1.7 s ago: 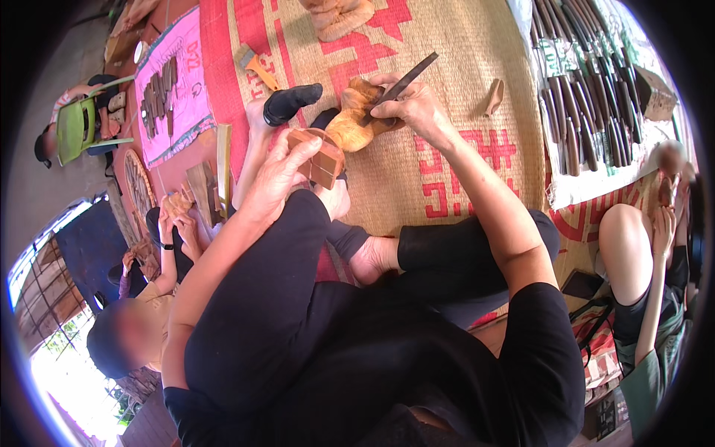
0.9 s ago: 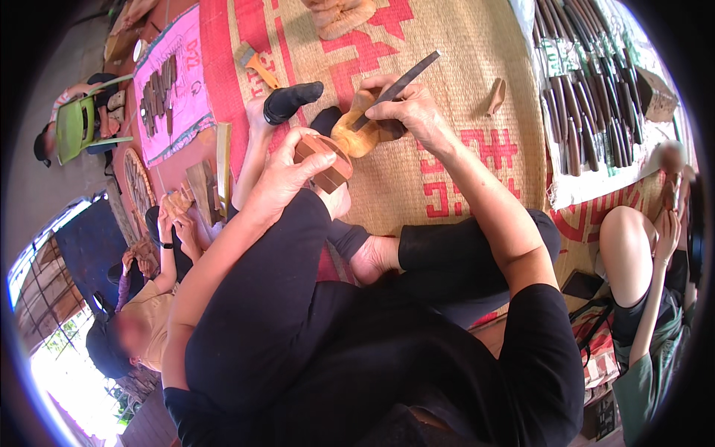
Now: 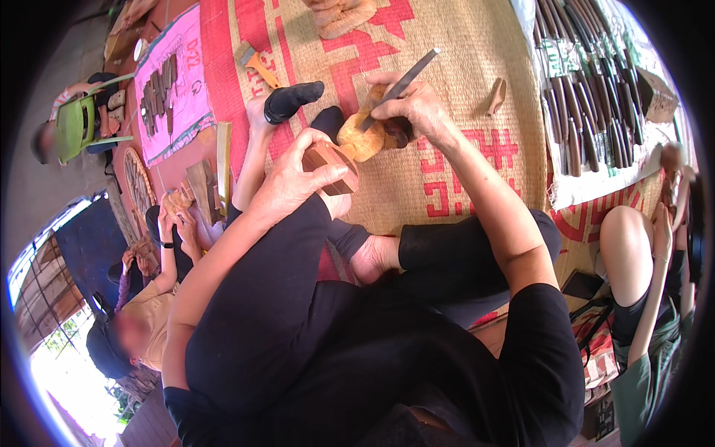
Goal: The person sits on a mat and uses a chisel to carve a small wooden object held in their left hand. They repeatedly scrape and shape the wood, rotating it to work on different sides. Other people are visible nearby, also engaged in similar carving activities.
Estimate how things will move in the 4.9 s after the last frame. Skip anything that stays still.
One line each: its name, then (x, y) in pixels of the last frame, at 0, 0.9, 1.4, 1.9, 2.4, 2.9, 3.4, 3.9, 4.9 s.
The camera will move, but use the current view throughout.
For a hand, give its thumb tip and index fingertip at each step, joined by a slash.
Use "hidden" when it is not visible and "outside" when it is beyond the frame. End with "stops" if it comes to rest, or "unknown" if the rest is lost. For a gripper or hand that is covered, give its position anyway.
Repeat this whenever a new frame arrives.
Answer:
carved wooden figurine with block base: (355, 143) (354, 140) (351, 138) (350, 138) (348, 136) (348, 136) stops
left hand: (346, 169)/(329, 147) (344, 164)/(327, 141) (336, 157)/(324, 141) (331, 153)/(320, 139) (328, 151)/(320, 137) (326, 146)/(319, 136) (324, 143)/(318, 134) (318, 143)/(316, 134) (316, 139)/(316, 133)

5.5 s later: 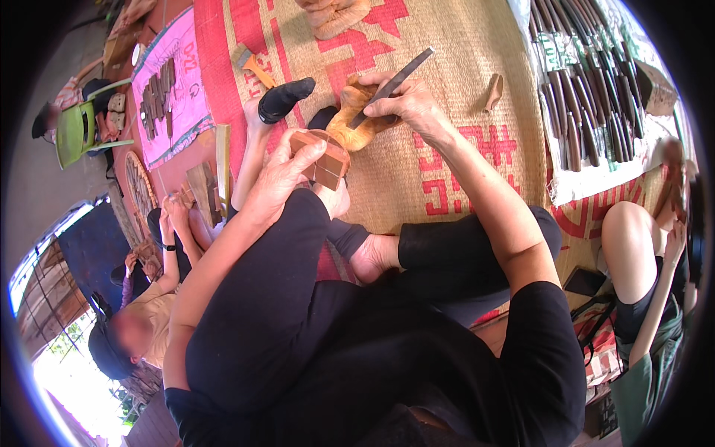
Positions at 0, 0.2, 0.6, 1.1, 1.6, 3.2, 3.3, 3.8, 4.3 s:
carved wooden figurine with block base: (345, 132) (346, 132) (348, 134) (350, 134) (350, 137) (357, 143) stops
left hand: (319, 142)/(317, 134) (321, 143)/(318, 135) (326, 147)/(320, 136) (329, 151)/(320, 137) (331, 155)/(320, 140) (348, 175)/(332, 151) stops

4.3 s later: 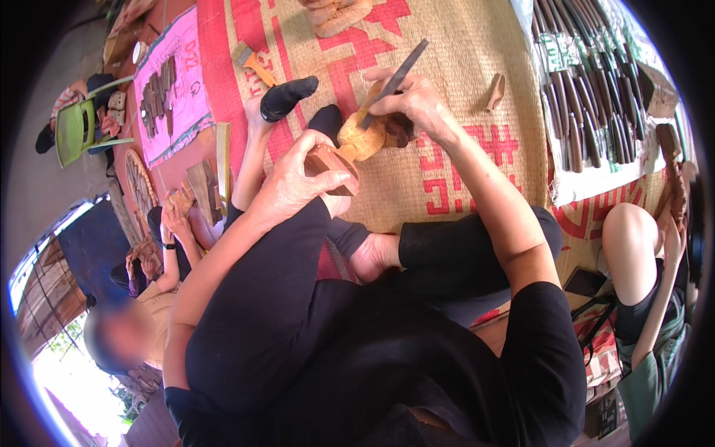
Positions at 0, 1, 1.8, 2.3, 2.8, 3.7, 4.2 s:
dark metal chisel: (395, 82) (397, 80) (401, 79) (393, 82) (413, 70) (402, 85) (407, 84)
left hand: (346, 175)/(331, 151) (346, 175)/(331, 150) (347, 172)/(331, 149) (345, 173)/(330, 150) (353, 169)/(343, 145) (356, 171)/(338, 145) (359, 169)/(339, 143)
right hand: (376, 111)/(367, 86) (375, 108)/(368, 81) (378, 105)/(371, 79) (376, 110)/(367, 82) (386, 97)/(381, 74) (390, 103)/(388, 98) (390, 104)/(379, 80)

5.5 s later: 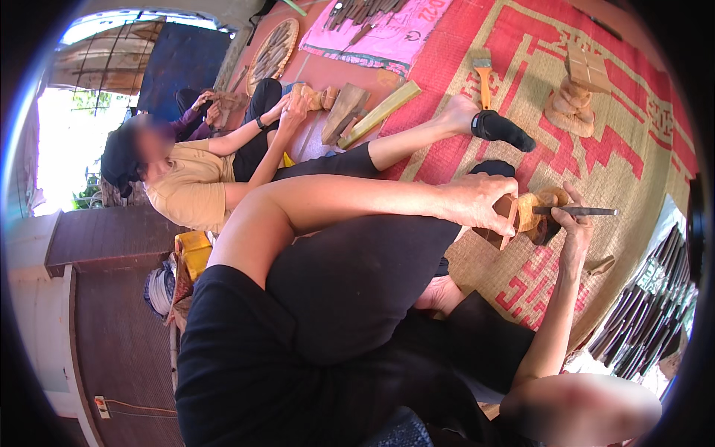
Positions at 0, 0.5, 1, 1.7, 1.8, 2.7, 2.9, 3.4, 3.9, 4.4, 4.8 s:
right hand: (555, 212)/(560, 193) (553, 212)/(556, 208) (554, 212)/(557, 206) (554, 211)/(558, 191) (554, 211)/(561, 187) (556, 210)/(559, 198) (555, 210)/(558, 199) (556, 209)/(563, 186) (555, 210)/(563, 187) (556, 210)/(567, 184) (555, 211)/(558, 195)

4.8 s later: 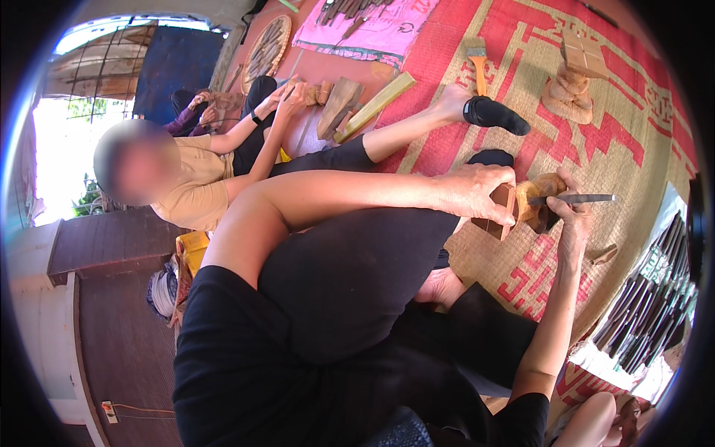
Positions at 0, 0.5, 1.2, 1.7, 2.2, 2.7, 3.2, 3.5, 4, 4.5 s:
left hand: (511, 225)/(506, 190) (512, 225)/(508, 191) (512, 224)/(509, 189) (512, 224)/(508, 190) (511, 223)/(507, 190) (511, 218)/(501, 187) (512, 208)/(501, 183) (511, 206)/(501, 183) (513, 201)/(501, 179) (514, 194)/(502, 181)
right hand: (556, 200)/(558, 184) (556, 199)/(561, 183) (556, 200)/(562, 177) (554, 201)/(560, 180) (557, 204)/(558, 200) (558, 202)/(559, 192) (550, 201)/(557, 180) stops

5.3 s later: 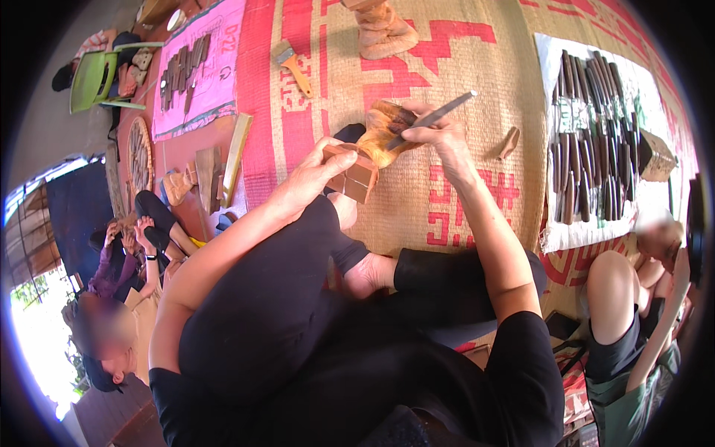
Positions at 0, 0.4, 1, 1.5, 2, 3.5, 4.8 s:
carved wooden figurine with block base: (371, 149) (373, 149) (376, 157) (380, 157) (378, 154) (380, 157) (382, 159)
left hand: (352, 153)/(353, 151) (352, 153)/(350, 151) (363, 173)/(360, 166) (366, 174)/(364, 167) (361, 167)/(364, 161) (368, 192)/(366, 172) (372, 198)/(371, 178)

